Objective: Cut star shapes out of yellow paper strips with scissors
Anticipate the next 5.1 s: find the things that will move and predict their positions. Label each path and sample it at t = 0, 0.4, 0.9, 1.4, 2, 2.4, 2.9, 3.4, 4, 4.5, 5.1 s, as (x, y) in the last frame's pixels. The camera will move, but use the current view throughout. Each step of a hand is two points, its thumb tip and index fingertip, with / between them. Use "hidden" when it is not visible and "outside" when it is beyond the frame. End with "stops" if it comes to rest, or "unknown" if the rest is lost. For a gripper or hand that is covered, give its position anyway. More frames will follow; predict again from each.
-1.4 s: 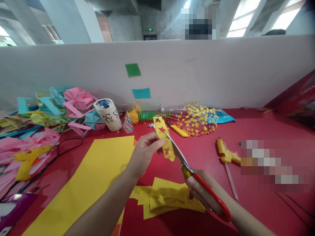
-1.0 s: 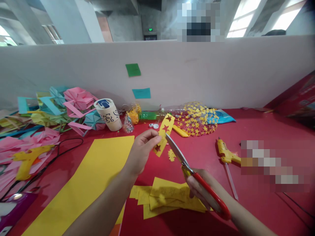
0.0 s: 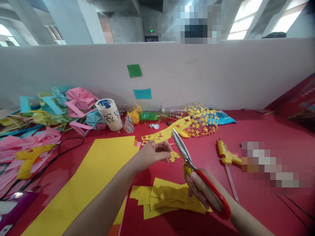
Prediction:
yellow paper strip with star cutouts: (170, 132) (168, 134) (168, 136) (168, 138) (167, 137) (167, 134) (168, 135) (168, 134) (167, 135) (160, 133) (160, 134)
left hand: (172, 151)/(170, 150) (162, 137)/(165, 144) (162, 138)/(163, 147) (162, 139)/(162, 148) (161, 139)/(161, 148) (164, 140)/(164, 151) (167, 142)/(165, 153) (167, 142)/(165, 153) (159, 136)/(159, 144) (159, 135)/(161, 141) (160, 137)/(160, 144)

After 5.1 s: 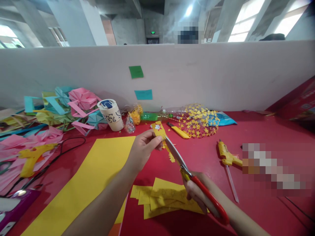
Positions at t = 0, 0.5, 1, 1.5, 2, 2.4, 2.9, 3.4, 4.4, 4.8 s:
yellow paper strip with star cutouts: (161, 134) (161, 134) (161, 134) (161, 134) (160, 135) (160, 135) (160, 135) (167, 140) (166, 138) (163, 134)
left hand: (161, 137)/(161, 144) (161, 137)/(160, 145) (161, 138)/(160, 146) (160, 137)/(160, 145) (160, 139)/(158, 146) (160, 140)/(157, 147) (160, 140)/(159, 146) (166, 141)/(166, 151) (165, 140)/(165, 148) (160, 137)/(160, 147)

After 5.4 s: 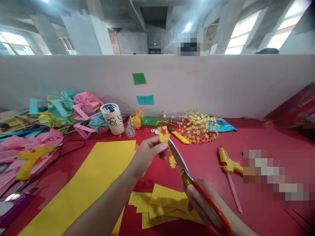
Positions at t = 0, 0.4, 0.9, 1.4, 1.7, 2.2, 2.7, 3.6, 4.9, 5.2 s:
yellow paper strip with star cutouts: (164, 136) (164, 137) (165, 138) (167, 136) (167, 136) (169, 139) (169, 139) (167, 143) (168, 139) (169, 138)
left hand: (166, 143)/(166, 150) (163, 144)/(162, 153) (164, 145)/(164, 153) (163, 142)/(164, 150) (163, 143)/(164, 151) (164, 144)/(163, 152) (163, 146)/(160, 153) (160, 148)/(157, 155) (167, 146)/(164, 158) (167, 146)/(166, 158)
right hand: (182, 184)/(190, 199) (180, 190)/(190, 197) (181, 188)/(189, 198) (181, 184)/(189, 196) (181, 185)/(191, 197) (182, 185)/(187, 201) (179, 187)/(191, 198) (182, 188)/(191, 202) (181, 187)/(190, 206) (182, 184)/(191, 204)

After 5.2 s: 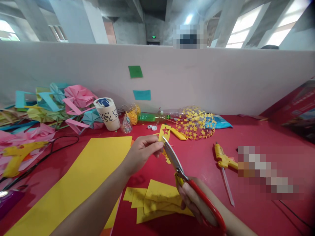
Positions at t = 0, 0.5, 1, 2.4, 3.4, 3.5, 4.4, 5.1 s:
yellow paper strip with star cutouts: (164, 134) (164, 134) (166, 138) (161, 133) (158, 133) (158, 133) (166, 143) (170, 143)
left hand: (163, 143)/(161, 155) (163, 143)/(161, 155) (157, 139)/(158, 144) (159, 139)/(159, 146) (157, 141)/(154, 149) (157, 141)/(154, 149) (158, 143)/(156, 154) (160, 142)/(159, 152)
right hand: (177, 181)/(186, 199) (176, 183)/(185, 195) (175, 184)/(178, 195) (176, 184)/(181, 195) (176, 184)/(184, 195) (176, 183)/(183, 195) (177, 187)/(182, 197) (177, 184)/(184, 198)

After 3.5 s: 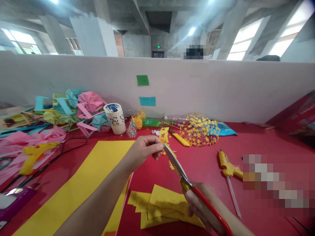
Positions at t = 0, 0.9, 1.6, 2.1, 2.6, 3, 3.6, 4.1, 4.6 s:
red-handled scissors: (187, 182) (188, 182) (188, 182) (187, 182) (198, 163) (194, 164) (202, 159) (201, 159) (205, 161)
yellow paper strip with star cutouts: (164, 138) (172, 147) (176, 147) (177, 141) (186, 175) (184, 175) (172, 170) (164, 142) (160, 144)
left hand: (163, 145)/(160, 153) (164, 147)/(163, 157) (166, 146)/(165, 155) (166, 147)/(166, 156) (180, 166)/(179, 175) (181, 163)/(177, 172) (171, 162)/(167, 167) (162, 140)/(160, 141) (168, 185)/(166, 177)
right hand: (181, 188)/(188, 201) (182, 191)/(186, 203) (183, 188)/(188, 204) (181, 188)/(188, 202) (189, 166)/(196, 184) (185, 168)/(195, 183) (193, 163)/(203, 180) (191, 163)/(200, 179) (195, 163)/(200, 179)

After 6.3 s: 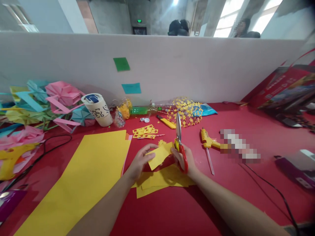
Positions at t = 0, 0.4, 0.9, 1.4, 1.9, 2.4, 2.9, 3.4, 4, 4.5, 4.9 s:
red-handled scissors: (180, 144) (184, 146) (181, 142) (175, 149) (175, 153) (174, 154) stops
yellow paper strip with drawn stars: (160, 155) (161, 153) (161, 156) (146, 143) (149, 144) (149, 148) (148, 147) (147, 146) (146, 146) (147, 147) (155, 148)
left hand: (157, 154)/(158, 149) (164, 165)/(168, 156) (167, 151)/(166, 147) (151, 131)/(151, 134) (153, 129)/(154, 132) (153, 131)/(153, 134) (153, 130)/(154, 132) (154, 130)/(152, 132) (153, 130)/(152, 132) (152, 130)/(150, 133) (151, 131)/(149, 138)
right hand: (171, 149)/(176, 155) (172, 147)/(177, 159) (170, 149)/(177, 155) (169, 157)/(176, 162) (170, 162)/(176, 167) (170, 161)/(175, 168) (169, 159)/(176, 170) stops

